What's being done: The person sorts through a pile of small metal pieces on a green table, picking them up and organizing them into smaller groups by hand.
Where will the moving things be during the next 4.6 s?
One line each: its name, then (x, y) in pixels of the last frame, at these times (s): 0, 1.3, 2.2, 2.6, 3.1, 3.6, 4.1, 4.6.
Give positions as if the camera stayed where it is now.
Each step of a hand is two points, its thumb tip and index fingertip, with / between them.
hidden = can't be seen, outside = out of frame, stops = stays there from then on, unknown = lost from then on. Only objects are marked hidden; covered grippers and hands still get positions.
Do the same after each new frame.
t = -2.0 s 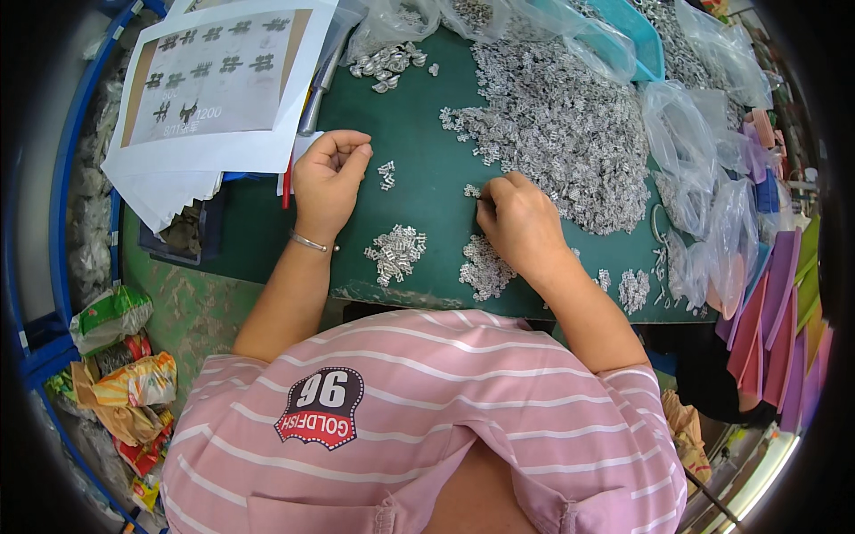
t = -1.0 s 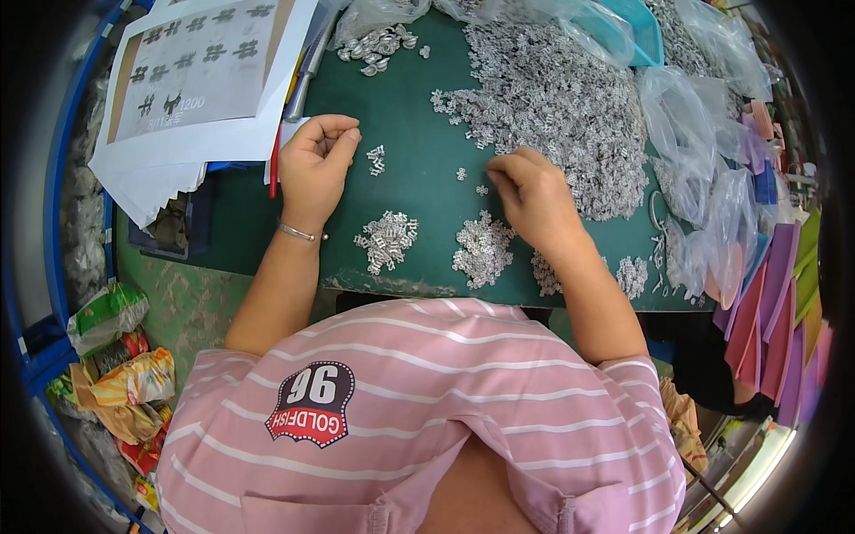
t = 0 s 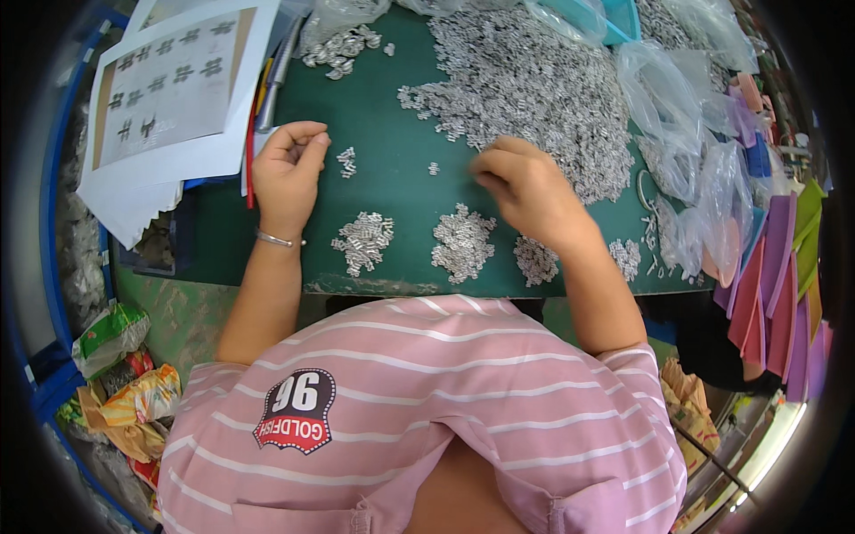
right hand: (488, 179)/(480, 169) (552, 231)/(549, 225) (467, 178)/(446, 162) (445, 150)/(439, 144) (443, 155)/(431, 146) (501, 158)/(494, 144) (556, 212)/(547, 202) (475, 169)/(475, 160)

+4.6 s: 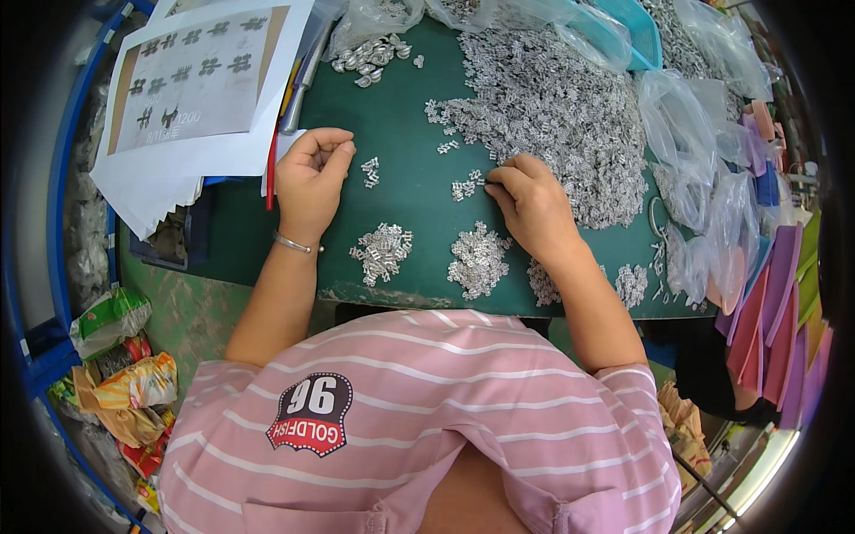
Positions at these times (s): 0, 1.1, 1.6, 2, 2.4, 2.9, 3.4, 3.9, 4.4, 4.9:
small ridged silver metal piece: hidden (386, 155) (388, 155) (367, 152) stops
small silver metal piece: hidden hidden hidden hidden hidden hidden hidden (533, 205) (515, 201) (513, 200)
right hand: (496, 189)/(496, 179) (489, 173)/(468, 156) (402, 154)/(398, 150) (461, 162)/(441, 150) (481, 157)/(462, 144) (485, 168)/(483, 159) (567, 253)/(560, 245) (553, 218)/(543, 204) (537, 207)/(534, 194) (521, 206)/(519, 197)

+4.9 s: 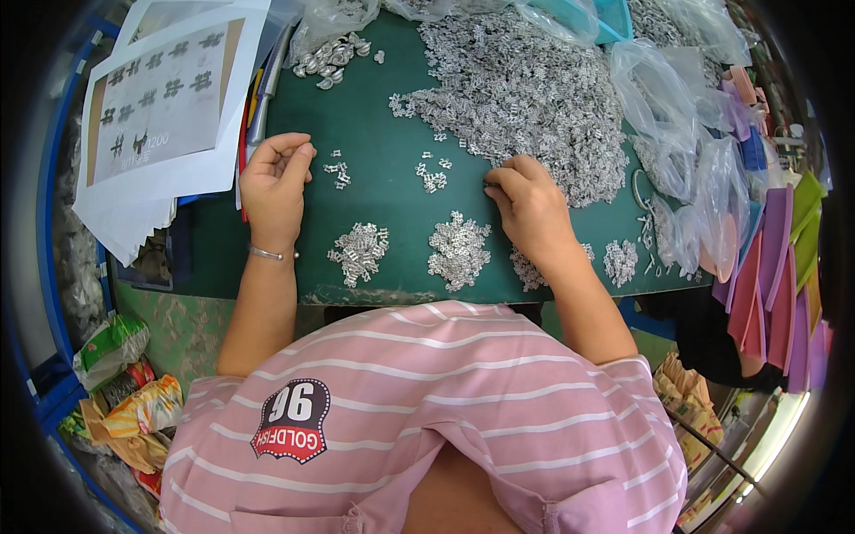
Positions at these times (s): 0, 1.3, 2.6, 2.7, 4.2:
right hand: (497, 191)/(494, 182) (532, 207)/(531, 196) (488, 204)/(483, 199) (485, 212)/(480, 207) (495, 190)/(489, 180)

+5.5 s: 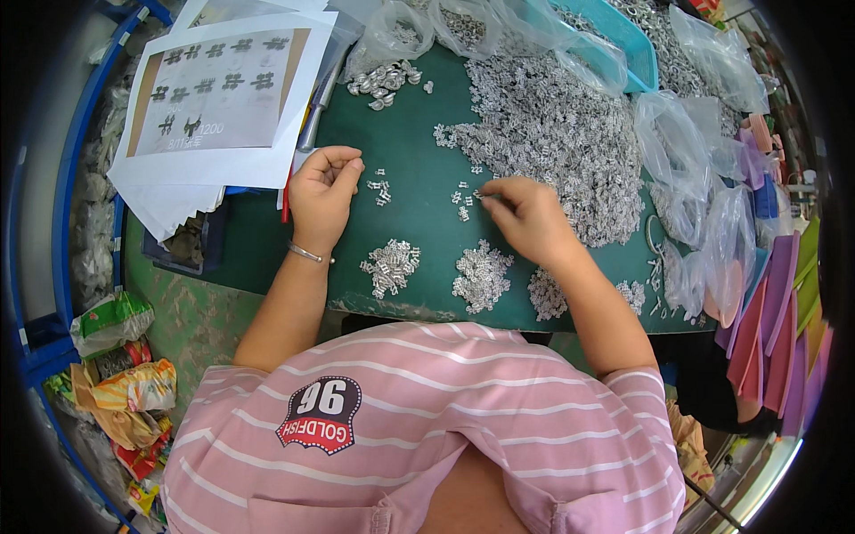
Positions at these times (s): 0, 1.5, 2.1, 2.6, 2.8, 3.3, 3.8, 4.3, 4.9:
right hand: (493, 199)/(487, 195) (462, 198)/(479, 198) (494, 184)/(489, 174) (510, 175)/(501, 178) (486, 209)/(480, 207) (476, 209)/(475, 198) (493, 212)/(482, 199) (490, 203)/(491, 199) (568, 277)/(567, 275)

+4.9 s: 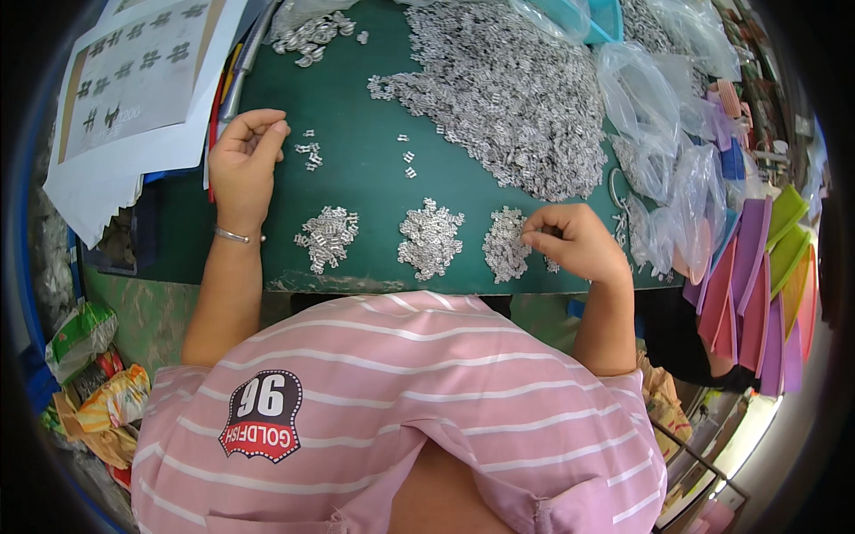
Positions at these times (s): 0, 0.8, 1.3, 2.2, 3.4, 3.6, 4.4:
small silver metal piece: (410, 172) (410, 172) (410, 172) (436, 164) hidden hidden hidden
small ridged silver metal piece: (402, 138) (402, 138) (402, 138) (402, 138) (405, 137) (371, 153) hidden
right hand: (528, 236)/(527, 233) (617, 227)/(614, 210) (635, 257)/(635, 246) (445, 158)/(438, 162) (413, 143)/(416, 135) (380, 153)/(385, 147) (432, 161)/(419, 147)

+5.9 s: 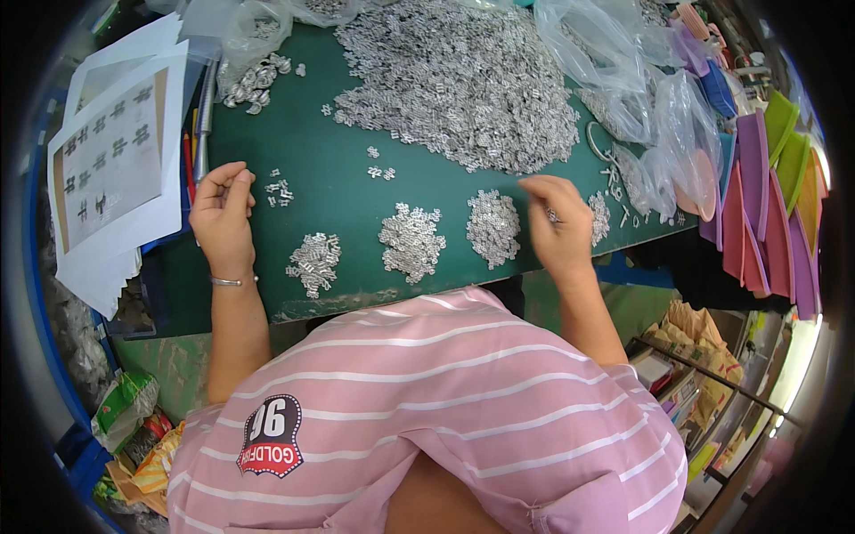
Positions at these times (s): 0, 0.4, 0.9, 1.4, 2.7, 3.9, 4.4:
right hand: (536, 199)/(528, 185) (479, 175)/(478, 166) (446, 190)/(448, 185) (468, 181)/(464, 172) (415, 173)/(405, 166) (516, 219)/(514, 213) (412, 178)/(407, 171)

